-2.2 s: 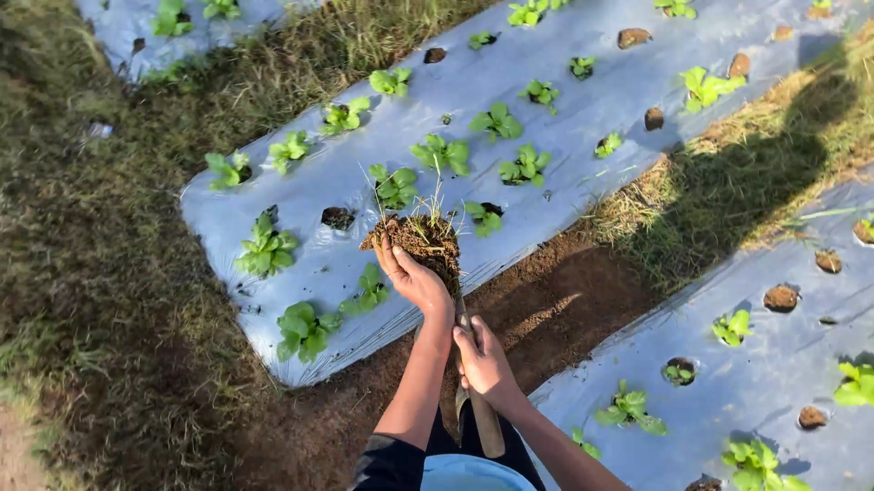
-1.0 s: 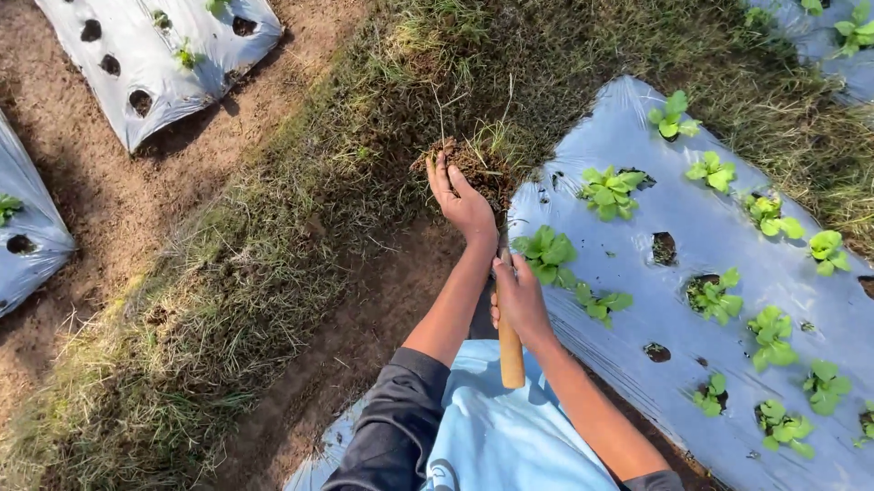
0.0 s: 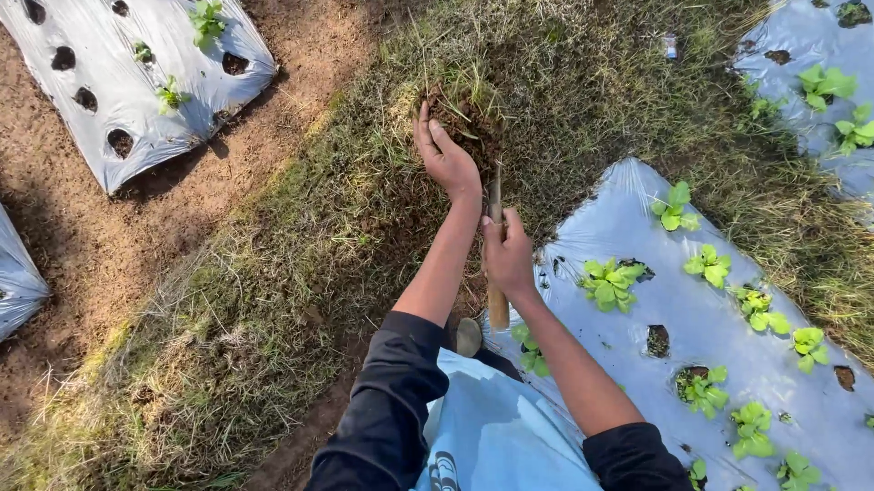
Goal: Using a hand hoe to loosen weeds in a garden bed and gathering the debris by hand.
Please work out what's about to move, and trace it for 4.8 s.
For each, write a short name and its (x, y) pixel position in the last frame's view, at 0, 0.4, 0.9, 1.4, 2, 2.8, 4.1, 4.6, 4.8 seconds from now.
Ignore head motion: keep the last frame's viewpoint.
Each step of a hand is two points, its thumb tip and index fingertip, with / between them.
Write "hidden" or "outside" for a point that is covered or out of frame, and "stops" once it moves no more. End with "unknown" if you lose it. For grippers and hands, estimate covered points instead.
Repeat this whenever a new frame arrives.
sickle-shaped hand hoe with wooden handle: (496, 207) (535, 136) (536, 422) outside outside outside outside outside outside
clump of soil and weeds: (462, 120) (445, 111) (445, 111) hidden hidden hidden hidden hidden hidden
left hand: (430, 125)/(421, 103) (427, 118)/(425, 113) (363, 279)/(358, 296) (527, 278)/(524, 278) (553, 424)/(547, 406) outside outside outside outside
right hand: (487, 220)/(482, 224) (523, 164)/(533, 159) (532, 417)/(521, 425) outside outside outside outside outside outside

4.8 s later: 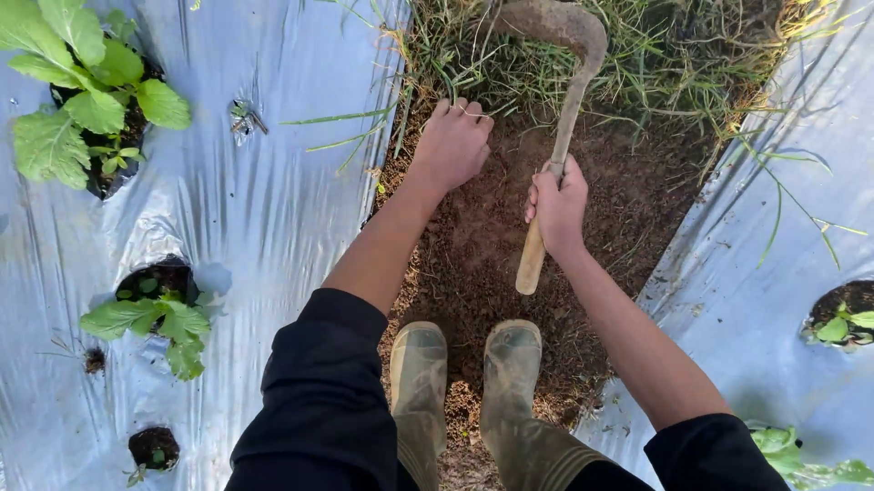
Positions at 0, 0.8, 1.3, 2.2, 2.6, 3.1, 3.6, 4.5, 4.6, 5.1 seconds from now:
sickle-shaped hand hoe with wooden handle: (563, 140) (565, 164) (562, 139) (513, 151) (533, 139) (519, 162) (527, 159) (532, 151) (532, 174) (543, 213)
bunch of long grass weeds: (407, 98) (407, 98) (394, 124) (379, 121) (377, 107) (389, 109) (395, 104) (404, 109) (408, 130) (421, 166)
left hand: (487, 145)/(484, 129) (412, 76)/(423, 37) (397, 98)/(391, 84) (418, 102)/(418, 120) (422, 104)/(420, 124) (419, 103)/(416, 127) (422, 114)/(418, 135) (419, 120)/(416, 141) (428, 143)/(426, 159) (416, 154)/(407, 164)
right hand: (539, 176)/(540, 178) (545, 191)/(546, 194) (533, 179)/(534, 179) (502, 170)/(497, 175) (511, 164)/(503, 166) (508, 188)/(501, 190) (515, 184)/(509, 188) (515, 179)/(509, 178) (519, 197)/(512, 198) (532, 236)/(524, 237)

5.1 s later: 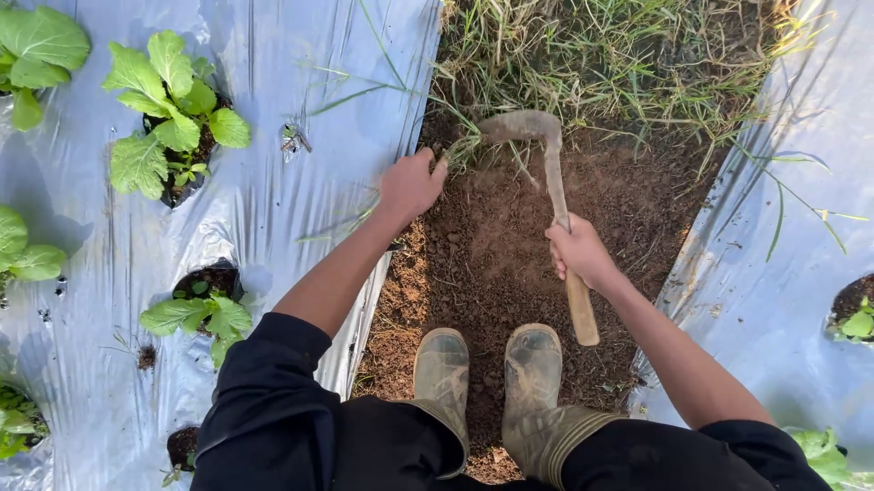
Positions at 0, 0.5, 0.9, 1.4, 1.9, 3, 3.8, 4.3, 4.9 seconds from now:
sickle-shaped hand hoe with wooden handle: (560, 211) (592, 164) (574, 211) (633, 194) (612, 197) (650, 215) (602, 221) (615, 214) (602, 216)
bunch of long grass weeds: (453, 150) (478, 206) (464, 204) (517, 228) (542, 266) stops
left hand: (444, 164)/(434, 175) (469, 224)/(468, 213) (447, 199)/(445, 168) (497, 219)/(503, 185) (515, 209)/(524, 187) (511, 256)/(510, 249) (502, 185)/(496, 156) (510, 182)/(498, 159) (505, 179)/(497, 163)
right hand: (551, 233)/(544, 234) (573, 193)/(568, 196) (576, 240)/(569, 233) (621, 220)/(618, 224) (593, 221)/(592, 225) (617, 234)/(619, 237) (581, 231)/(579, 237) stops

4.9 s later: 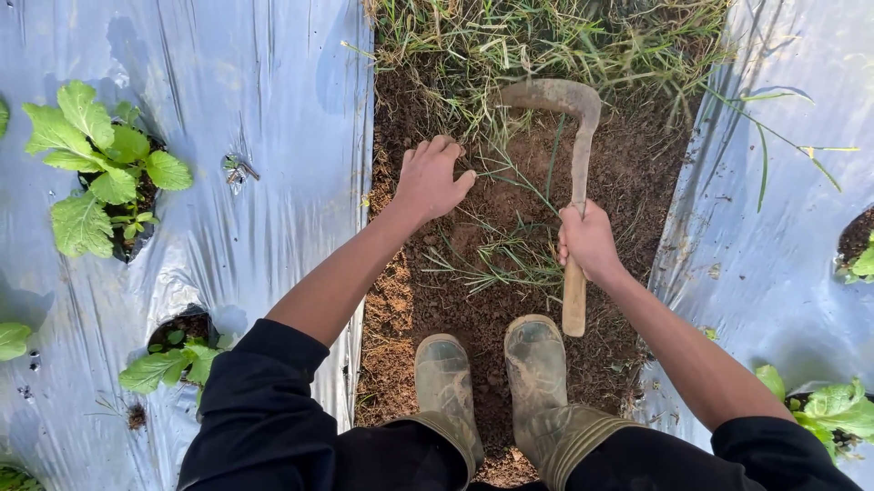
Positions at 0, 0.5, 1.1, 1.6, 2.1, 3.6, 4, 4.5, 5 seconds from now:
sickle-shaped hand hoe with wooden handle: (578, 194) (595, 176) (591, 162) (583, 190) (592, 193) (570, 182) (553, 182) (542, 199) (547, 226)
left hand: (471, 172)/(461, 155) (467, 174)/(458, 159) (475, 177)/(465, 161) (468, 168)/(458, 150) (445, 163)/(446, 143) (441, 197)/(438, 191) (444, 193)/(438, 189) (440, 190)/(435, 188) (440, 167)/(421, 134)
right hand: (565, 211)/(560, 218) (581, 197)/(574, 201) (570, 187)/(564, 188) (573, 210)/(570, 216) (580, 215)/(578, 219) (561, 204)/(555, 208) (545, 204)/(540, 206) (540, 224)/(533, 223) (548, 250)/(541, 252)

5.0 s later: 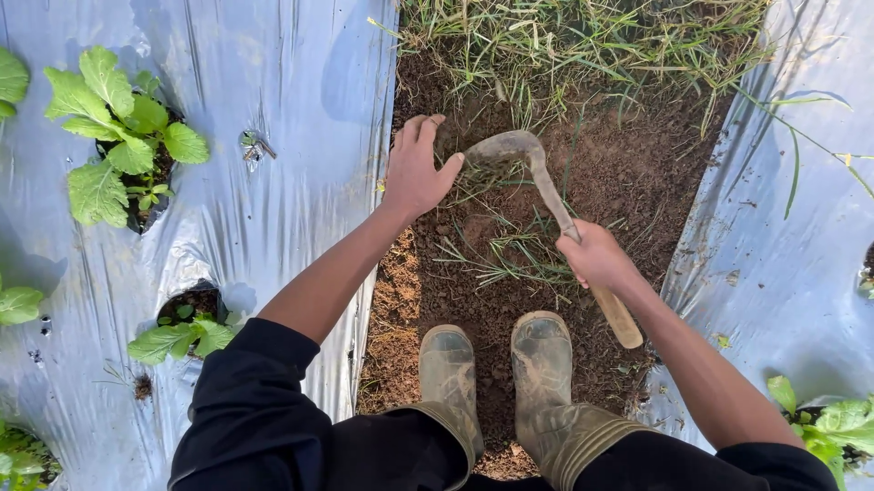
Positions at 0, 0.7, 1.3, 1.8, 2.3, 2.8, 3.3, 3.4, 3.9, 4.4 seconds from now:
sickle-shaped hand hoe with wooden handle: (564, 221) (599, 198) (588, 230) (589, 243) (664, 188) (637, 201) (606, 184) (620, 172) (634, 160) (654, 149)
left hand: (460, 155)/(443, 120) (490, 208)/(489, 186) (470, 192)/(467, 182) (478, 193)/(472, 166) (508, 248)/(505, 231) (505, 168)/(497, 156) (509, 95)/(495, 96) (515, 105)/(498, 105) (517, 100)/(513, 103) (503, 103)/(499, 123)
right hand: (564, 245)/(556, 247) (585, 221)/(583, 223) (585, 256)/(579, 260) (590, 273)/(587, 278) (632, 214)/(631, 212) (620, 225)/(616, 225) (587, 207)/(587, 210) (599, 196)/(598, 197) (605, 189)/(606, 189) (618, 177)/(614, 178)

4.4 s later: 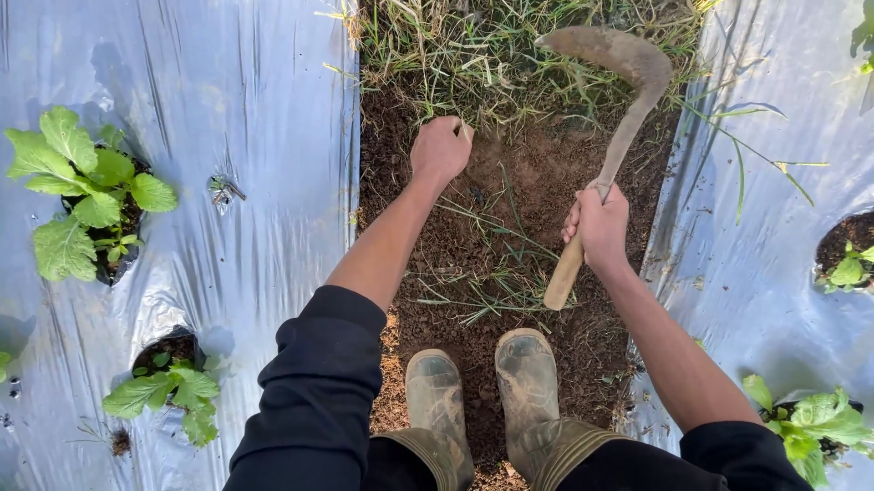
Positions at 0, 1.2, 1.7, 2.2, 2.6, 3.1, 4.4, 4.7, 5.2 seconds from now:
sickle-shaped hand hoe with wooden handle: (610, 166) (611, 162) (609, 166) (579, 199) (613, 182) (610, 160) (594, 183) (598, 170) (602, 169)
left hand: (466, 131)/(463, 151) (470, 148)/(463, 141) (471, 166)/(464, 160) (473, 175)/(463, 162) (469, 170)/(461, 156) (469, 170)/(479, 138) (487, 122)/(484, 135) (477, 173)/(469, 181) (464, 177)/(453, 182)
right hand: (580, 194)/(577, 196) (583, 193)/(581, 194) (584, 199)/(582, 202) (567, 225)/(563, 227) (593, 212)/(588, 210) (590, 191)/(585, 189) (581, 208)/(577, 206) stops

